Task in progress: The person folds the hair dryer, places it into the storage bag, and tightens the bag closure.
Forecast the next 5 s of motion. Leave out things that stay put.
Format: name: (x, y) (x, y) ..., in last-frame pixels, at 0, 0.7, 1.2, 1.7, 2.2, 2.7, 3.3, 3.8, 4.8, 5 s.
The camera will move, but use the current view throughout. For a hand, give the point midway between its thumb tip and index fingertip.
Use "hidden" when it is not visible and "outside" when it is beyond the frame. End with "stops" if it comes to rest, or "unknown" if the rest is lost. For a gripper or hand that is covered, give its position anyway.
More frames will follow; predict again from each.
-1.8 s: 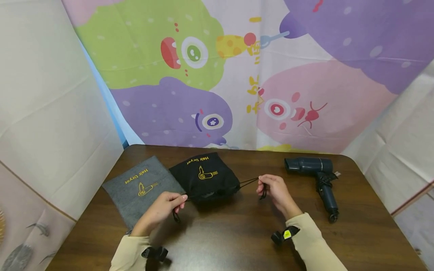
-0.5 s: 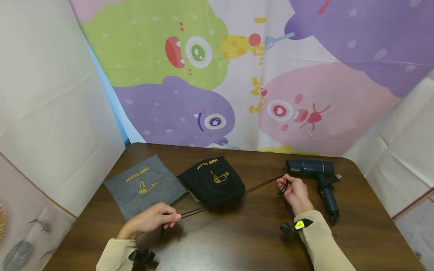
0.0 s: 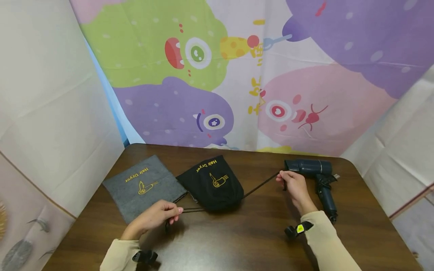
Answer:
black drawstring bag: (213, 184) (215, 183) (217, 183) (220, 183) (223, 184) (232, 184) stops
left hand: (179, 212) (180, 199) (185, 187) (195, 179) (206, 175) (215, 171) (210, 158) (212, 154) (219, 154) (221, 154)
right hand: (274, 171) (273, 168) (263, 160) (239, 155) (223, 166) (229, 161) (230, 154) (225, 156) (231, 158) (233, 158)

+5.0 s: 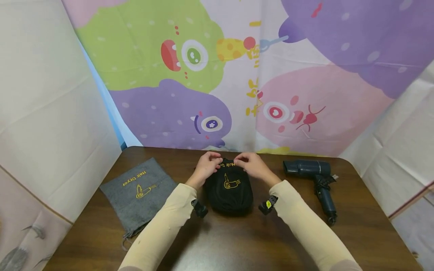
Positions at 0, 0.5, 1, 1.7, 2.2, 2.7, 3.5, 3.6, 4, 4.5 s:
dark teal folding hair dryer: (318, 178) (318, 178) (318, 178) (318, 178) (318, 178) (318, 178) (318, 178) (320, 177) (317, 177) (305, 176)
left hand: (219, 156) (228, 156) (237, 156) (252, 161) (258, 164) (263, 166) (266, 171) (266, 172) (265, 172) (263, 169)
right hand: (231, 160) (240, 159) (252, 161) (277, 166) (299, 173) (317, 182) (317, 189) (315, 191) (309, 190) (299, 188)

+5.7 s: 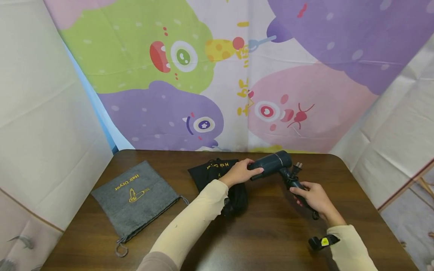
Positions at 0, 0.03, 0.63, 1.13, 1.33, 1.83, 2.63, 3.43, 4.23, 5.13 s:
dark teal folding hair dryer: (281, 169) (281, 169) (281, 167) (275, 166) (272, 166) (265, 168) (251, 170) (241, 175) (229, 182) (219, 191)
left hand: (254, 164) (254, 164) (254, 163) (247, 162) (244, 163) (237, 167) (226, 171) (215, 176) (207, 177) (208, 183)
right hand: (285, 184) (285, 184) (285, 184) (281, 183) (279, 183) (273, 186) (262, 188) (252, 190) (242, 194) (237, 198)

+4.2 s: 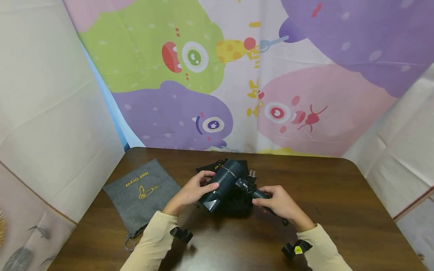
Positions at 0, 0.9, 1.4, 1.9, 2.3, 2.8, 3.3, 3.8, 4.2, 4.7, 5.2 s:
dark teal folding hair dryer: (237, 183) (227, 191) (225, 190) (225, 187) (226, 186) (226, 185) (228, 186) (230, 187) (231, 189) (230, 191) (227, 188)
right hand: (250, 195) (245, 200) (245, 197) (243, 197) (243, 195) (243, 193) (241, 191) (241, 190) (241, 190) (236, 195) (233, 198)

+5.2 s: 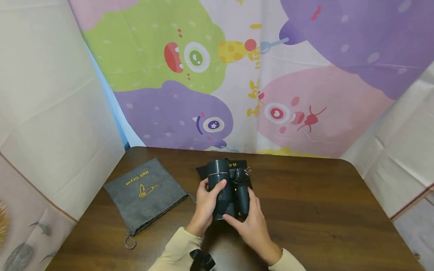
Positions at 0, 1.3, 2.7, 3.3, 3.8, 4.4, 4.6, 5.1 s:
dark teal folding hair dryer: (227, 187) (224, 187) (221, 188) (220, 190) stops
left hand: (218, 176) (215, 175) (211, 177) (209, 178) (208, 179) (210, 180) (209, 179) (201, 178)

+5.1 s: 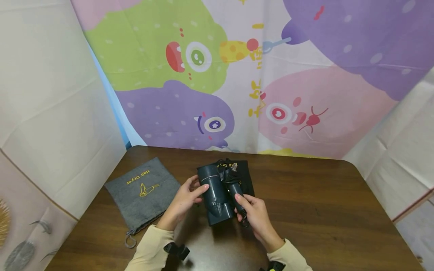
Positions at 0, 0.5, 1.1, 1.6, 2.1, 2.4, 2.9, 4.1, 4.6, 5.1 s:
dark teal folding hair dryer: (220, 193) (220, 193) (219, 195) (218, 196) (217, 196) (216, 195) (216, 196) (213, 200) (211, 203) (204, 207)
grey drawstring bag: (144, 190) (144, 190) (144, 190) (144, 190) (144, 190) (144, 190) (143, 191) (147, 194) (151, 195) (154, 197)
left hand: (202, 178) (190, 181) (178, 185) (170, 191) (169, 199) (169, 202) (168, 200) (171, 192) (174, 185) (179, 181)
right hand: (232, 196) (231, 196) (231, 196) (230, 197) (229, 197) (228, 196) (228, 197) (224, 200) (222, 202) (216, 205)

